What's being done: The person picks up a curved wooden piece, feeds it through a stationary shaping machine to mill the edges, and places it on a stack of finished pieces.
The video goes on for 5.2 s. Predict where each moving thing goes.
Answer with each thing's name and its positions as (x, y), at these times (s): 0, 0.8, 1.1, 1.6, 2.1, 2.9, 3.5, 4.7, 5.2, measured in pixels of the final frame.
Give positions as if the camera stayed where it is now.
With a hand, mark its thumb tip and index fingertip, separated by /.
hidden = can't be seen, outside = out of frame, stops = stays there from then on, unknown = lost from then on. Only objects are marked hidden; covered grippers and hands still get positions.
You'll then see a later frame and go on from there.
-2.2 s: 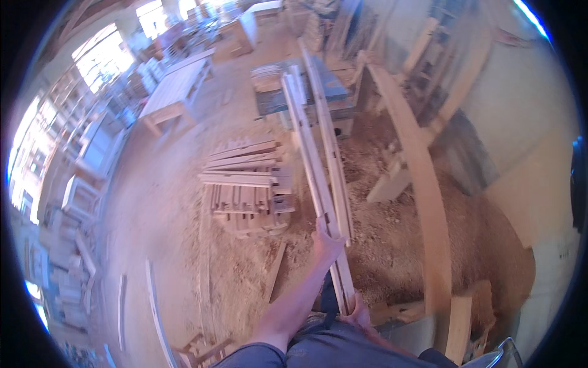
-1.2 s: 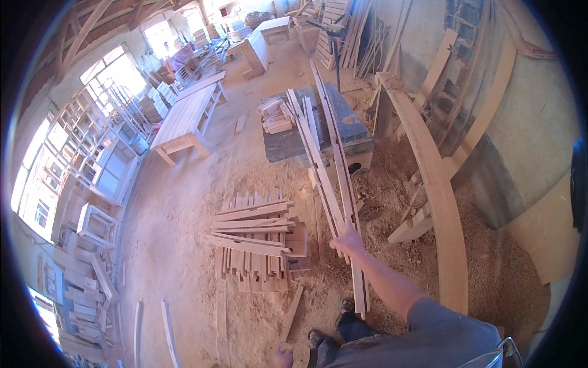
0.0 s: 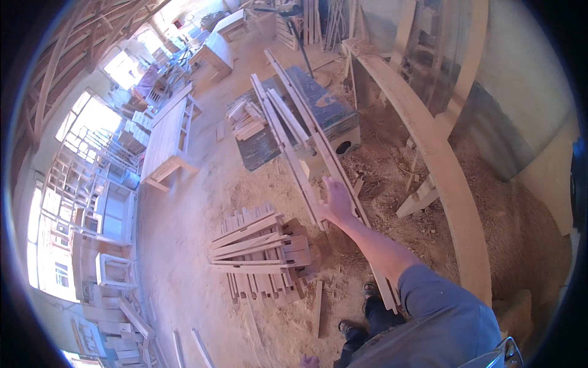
long grooved wooden rail with mortises: (326, 152) (354, 212) (363, 259) (391, 312) outside outside outside outside outside
left hand: (315, 356)/(313, 356) (354, 270)/(361, 266) (348, 257)/(370, 260) (380, 324)/(403, 331) (418, 363)/(430, 348) outside/(433, 367) outside unknown
right hand: (325, 202)/(332, 175) outside/(400, 349) outside outside unknown

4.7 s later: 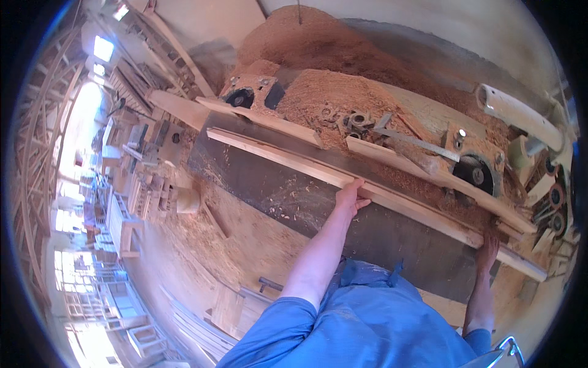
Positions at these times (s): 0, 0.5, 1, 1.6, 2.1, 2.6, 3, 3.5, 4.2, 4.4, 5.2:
long grooved wooden rail with mortises: (377, 193) (366, 256) (364, 209) (357, 191) (362, 197) (353, 181) (343, 175) (338, 172) (325, 167) (320, 164) (283, 148)
left hand: (360, 179)/(361, 183) (340, 245)/(343, 248) (391, 216)/(394, 225) (291, 156)/(278, 158) (282, 147)/(266, 153) (283, 136)/(265, 144) (277, 138)/(261, 144) (271, 135)/(256, 141) (258, 130)/(246, 134) (255, 129)/(243, 130) (237, 121)/(227, 119)
right hand: (485, 246)/(488, 230) (476, 276)/(477, 261) (472, 262)/(473, 252) (494, 269)/(491, 265) (484, 279)/(491, 263) (489, 259)/(492, 247) (488, 253)/(491, 232) (484, 246)/(487, 224) (475, 240)/(480, 226) (471, 240)/(474, 226) (446, 219)/(447, 210)

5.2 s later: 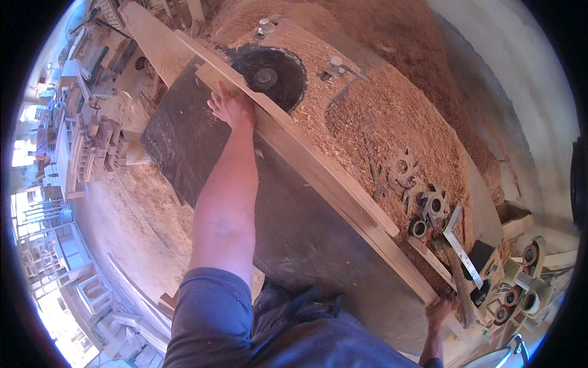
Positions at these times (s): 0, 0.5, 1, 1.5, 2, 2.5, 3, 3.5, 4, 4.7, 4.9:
long grooved wooden rail with mortises: (308, 175) (278, 140) (284, 165) (291, 193) (290, 205) (288, 216) (292, 216) (321, 227) (328, 227) (327, 200) (328, 194)
left hand: (237, 91)/(219, 81) (218, 76)/(204, 67) (213, 86)/(194, 77) (296, 215)/(262, 196) (304, 219)/(283, 206) (296, 225)/(289, 219) (304, 222)/(275, 211) (316, 212)/(277, 199) (313, 201)/(274, 188) (282, 149)/(257, 143) (279, 139)/(258, 133)
right hand: (436, 300)/(441, 292) (430, 287)/(436, 280) (406, 312)/(412, 297) (385, 324)/(395, 308) (378, 328)/(386, 314) (376, 328)/(383, 314) (397, 330)/(400, 324) (410, 334)/(422, 323) (418, 328)/(424, 323) (428, 315)/(435, 307) (433, 308)/(440, 300)

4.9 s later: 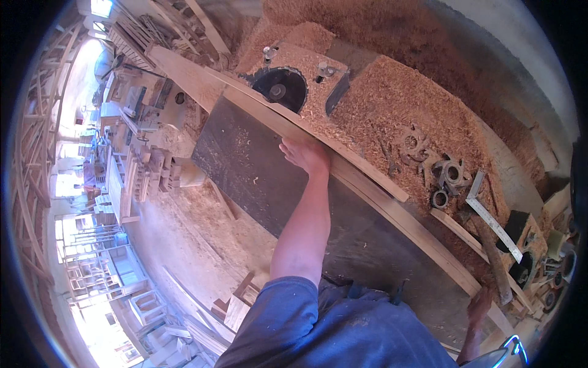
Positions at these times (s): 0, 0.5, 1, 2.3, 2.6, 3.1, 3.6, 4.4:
long grooved wooden rail with mortises: (354, 182) (340, 171) (337, 163) (294, 196) (293, 190) (252, 147) (240, 124) (241, 115)
left hand: (303, 140)/(285, 139) (292, 128)/(271, 130) (287, 122)/(266, 120) (249, 139)/(222, 138) (251, 136)/(223, 131) (240, 119)/(217, 115) (231, 109)/(209, 106) (222, 98)/(214, 98)
right hand: (478, 296)/(485, 286) (476, 288)/(480, 279) (473, 280)/(477, 272) (391, 308)/(404, 291) (392, 297)/(401, 284) (348, 253)/(352, 234) (336, 223)/(336, 200) (337, 208)/(331, 190)

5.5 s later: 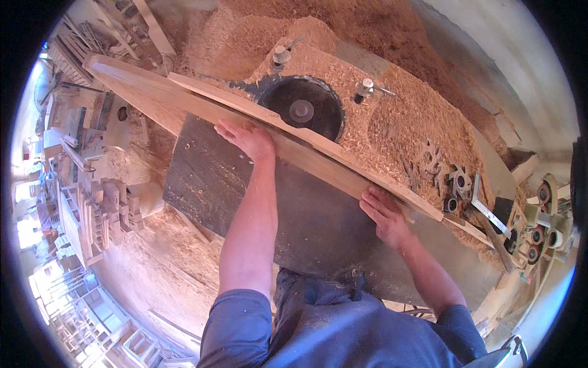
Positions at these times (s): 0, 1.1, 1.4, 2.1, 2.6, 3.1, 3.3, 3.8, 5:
long grooved wooden rail with mortises: (243, 129) (259, 119) (237, 113) (222, 104) (199, 92) (157, 86) (134, 89) (88, 166) (64, 162)
left hand: (247, 127)/(218, 121) (239, 114)/(213, 106) (223, 112)/(201, 104) (231, 116)/(208, 105) (210, 98)/(189, 92) (199, 92)/(174, 93) (210, 99)/(180, 101) (177, 185)/(167, 167) (143, 176)/(147, 167)
right hand: (382, 220)/(364, 205) (376, 215)/(367, 207) (362, 206)/(354, 199) (312, 185)/(305, 174) (276, 163)/(271, 155) (244, 143)/(235, 136) (236, 146)/(223, 138) (218, 249)/(219, 217) (191, 253)/(197, 215)

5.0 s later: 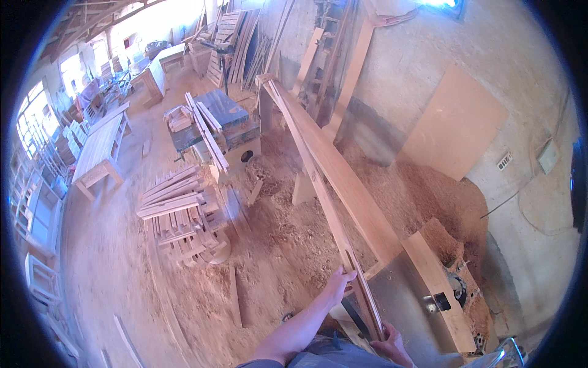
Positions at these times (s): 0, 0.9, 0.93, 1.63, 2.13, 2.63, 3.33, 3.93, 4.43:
long grooved wooden rail with mortises: (319, 184) (305, 156) (301, 153) (240, 141) (236, 119) (258, 134) hidden hidden hidden
left hand: (354, 273)/(352, 267) (331, 221)/(334, 224) (330, 222)/(332, 224) (272, 188)/(275, 189) (259, 219)/(263, 222) (248, 223)/(251, 228) (294, 298)/(301, 298) (317, 330)/(324, 330) (336, 357)/(340, 357)
right hand: (369, 345)/(380, 322) (398, 310)/(409, 304) (402, 303)/(414, 297) (321, 266)/(331, 254) (269, 192)/(277, 181) (213, 214)/(211, 208) (297, 346)/(301, 344) outside outside

